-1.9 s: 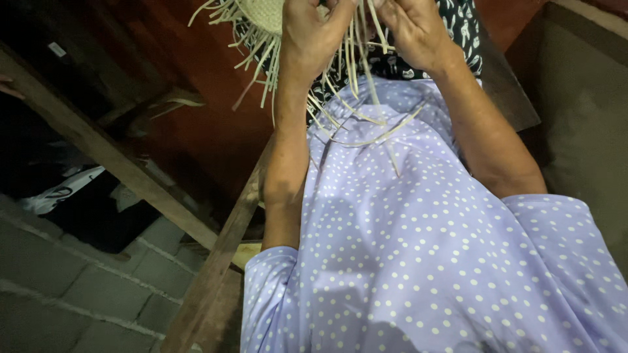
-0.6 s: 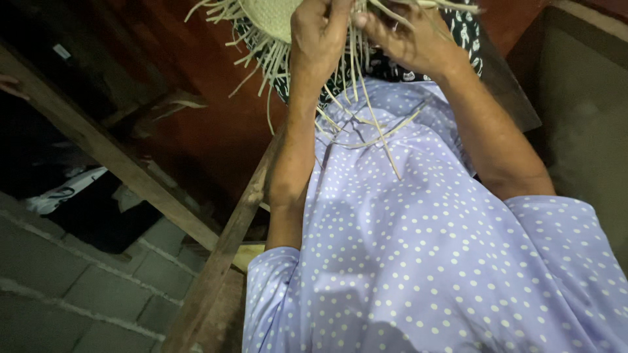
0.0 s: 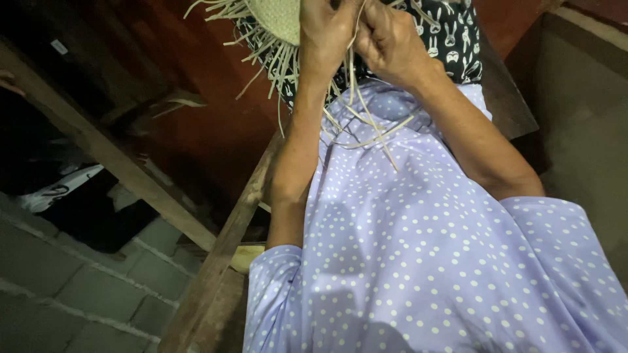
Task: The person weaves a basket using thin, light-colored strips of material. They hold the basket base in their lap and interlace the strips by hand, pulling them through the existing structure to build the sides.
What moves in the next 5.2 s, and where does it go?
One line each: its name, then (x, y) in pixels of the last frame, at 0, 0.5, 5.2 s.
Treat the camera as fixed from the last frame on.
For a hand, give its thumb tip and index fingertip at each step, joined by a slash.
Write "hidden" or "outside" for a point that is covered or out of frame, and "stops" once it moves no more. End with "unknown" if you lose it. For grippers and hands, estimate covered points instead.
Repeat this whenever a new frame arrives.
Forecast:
left hand: outside outside/(345, 13) outside/(351, 21)
right hand: (363, 24)/(366, 32) (367, 7)/(371, 35) unknown

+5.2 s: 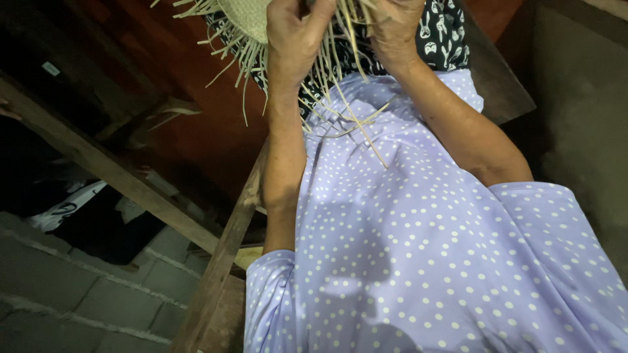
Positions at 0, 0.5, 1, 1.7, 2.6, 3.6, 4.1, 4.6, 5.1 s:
woven straw basket with loose strip ends: (259, 16) (265, 18) (259, 18) outside outside outside outside outside outside
left hand: outside/(324, 16) outside/(341, 2) outside outside outside outside outside outside outside

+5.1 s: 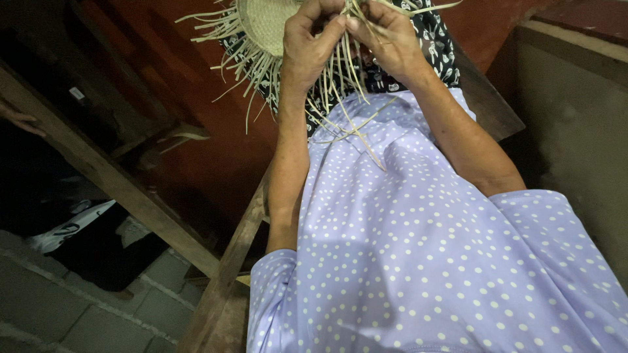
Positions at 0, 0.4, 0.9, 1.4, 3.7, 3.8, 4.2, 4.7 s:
woven straw basket with loose strip ends: (280, 14) (279, 15) (270, 15) outside (275, 19) (274, 22) (286, 8) outside
left hand: (344, 18)/(347, 11) (348, 7)/(349, 6) (334, 0)/outside (341, 10)/outside unknown
right hand: (348, 22)/(348, 24) (349, 30)/(334, 9) (341, 32)/(342, 34) (360, 11)/(347, 4) (353, 4)/(361, 16) (357, 7)/(350, 6) (349, 14)/(368, 21) (359, 12)/(352, 16)

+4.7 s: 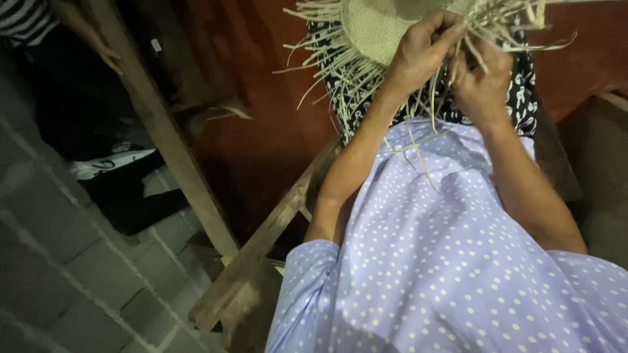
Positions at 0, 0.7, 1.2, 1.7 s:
woven straw basket with loose strip ends: (404, 14) (393, 18) (392, 23) (387, 25)
left hand: (463, 28)/(461, 38) (455, 41)/(461, 34) (464, 35)/(460, 47) (459, 27)/(454, 35)
right hand: (458, 42)/(448, 44) (462, 47)/(455, 33) (451, 52)/(450, 49) (444, 57)/(435, 65)

